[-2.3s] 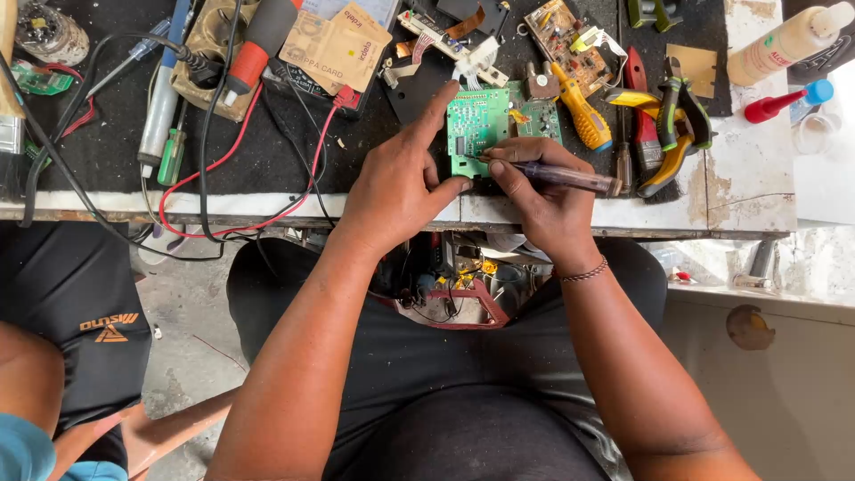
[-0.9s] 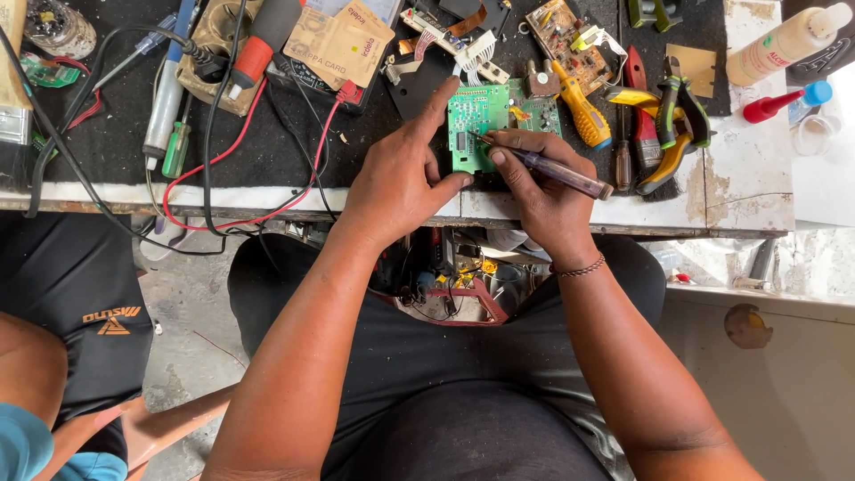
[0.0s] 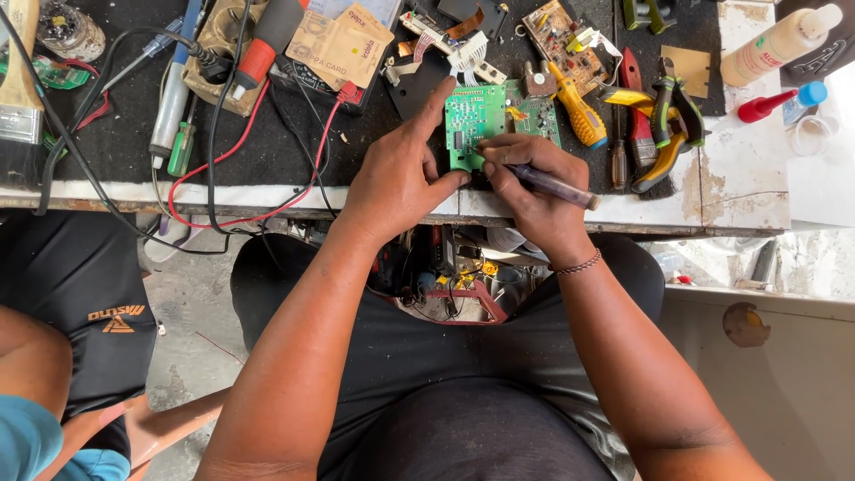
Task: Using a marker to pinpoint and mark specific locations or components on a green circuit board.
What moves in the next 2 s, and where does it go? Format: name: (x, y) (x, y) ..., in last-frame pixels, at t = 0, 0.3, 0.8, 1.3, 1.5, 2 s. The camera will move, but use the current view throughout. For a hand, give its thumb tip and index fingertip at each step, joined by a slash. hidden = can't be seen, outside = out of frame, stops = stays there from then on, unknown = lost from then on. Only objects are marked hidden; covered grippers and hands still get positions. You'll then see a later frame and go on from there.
right hand: (485, 164)/(488, 163) (484, 159)/(485, 156) (487, 165)/(489, 169) (492, 161)/(494, 156) (492, 158)/(494, 143) (480, 168)/(509, 124)

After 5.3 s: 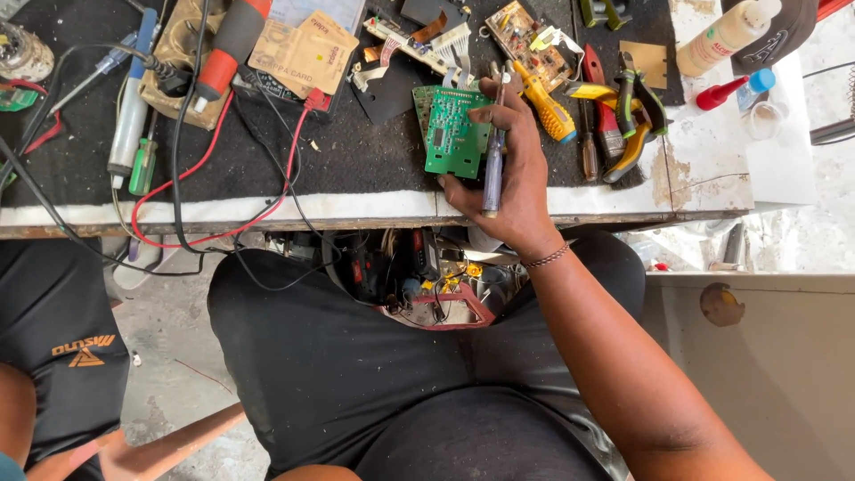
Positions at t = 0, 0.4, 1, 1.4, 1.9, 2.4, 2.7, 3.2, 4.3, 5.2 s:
purple pen-like marking tool: (496, 150) (498, 154) (504, 153) (493, 151) (491, 153) (535, 166) (512, 178) (501, 183) stops
right hand: (446, 179)/(475, 122) (448, 184)/(476, 121) (442, 181)/(483, 126) (434, 188)/(466, 127) (436, 191)/(463, 120) (503, 145)/(499, 104) (463, 163)/(470, 150) (456, 163)/(459, 155) (452, 167)/(453, 172) (460, 163)/(458, 168)

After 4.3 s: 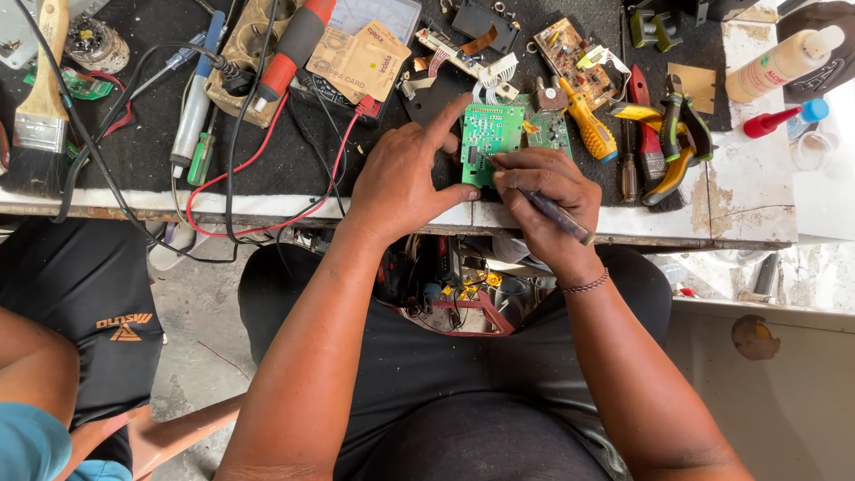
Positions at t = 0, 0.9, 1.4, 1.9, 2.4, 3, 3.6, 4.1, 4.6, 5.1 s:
purple pen-like marking tool: (542, 204) (546, 199) (552, 202) (546, 197) (551, 199) (545, 197) (549, 195) stops
right hand: (495, 176)/(496, 181) (503, 173)/(501, 177) (499, 179)/(500, 183) (501, 174)/(500, 176) (500, 179)/(501, 182) (502, 176)/(502, 177) (502, 176)/(502, 175) (506, 172)/(511, 159) stops

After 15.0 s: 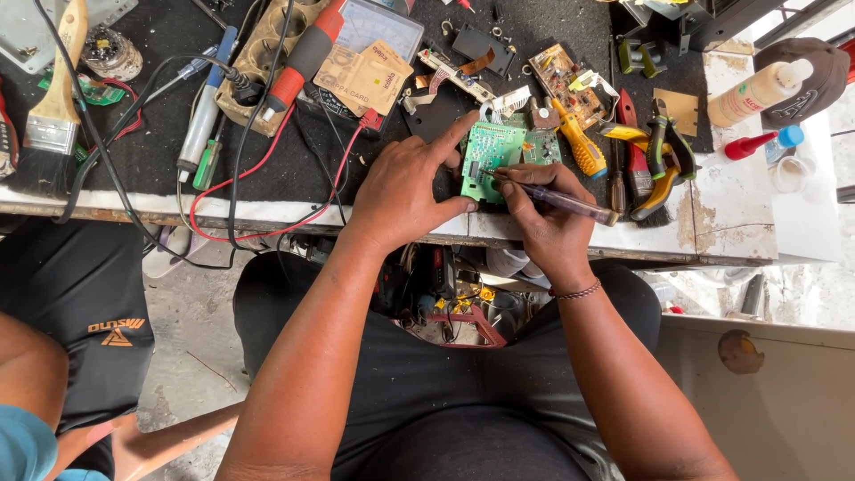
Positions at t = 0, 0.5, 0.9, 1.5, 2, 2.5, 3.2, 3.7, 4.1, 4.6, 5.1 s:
green circuit board with ribbon cable: (492, 162) (492, 162) (492, 162) (492, 162) (492, 162) (492, 161) (492, 161) (492, 161) (479, 138) (473, 151) (482, 150)
purple pen-like marking tool: (553, 198) (551, 198) (554, 199) (554, 202) (555, 201) (550, 205) (552, 206) (563, 204) (558, 211) (539, 212) (550, 202)
left hand: (470, 205)/(474, 110) (470, 206)/(474, 111) (471, 205)/(474, 111) (471, 205)/(474, 111) (470, 205)/(474, 112) (469, 207)/(473, 112) (467, 206)/(474, 111) (468, 206)/(472, 112) (478, 194)/(440, 95) (478, 209)/(438, 121) (459, 199)/(442, 123)
right hand: (503, 182)/(512, 178) (504, 183)/(513, 179) (505, 184)/(514, 181) (504, 184)/(514, 181) (504, 185)/(514, 183) (498, 189)/(508, 185) (502, 186)/(510, 185) (511, 181)/(519, 178) (506, 184)/(522, 161) (468, 212)/(507, 162) (486, 197)/(515, 156)

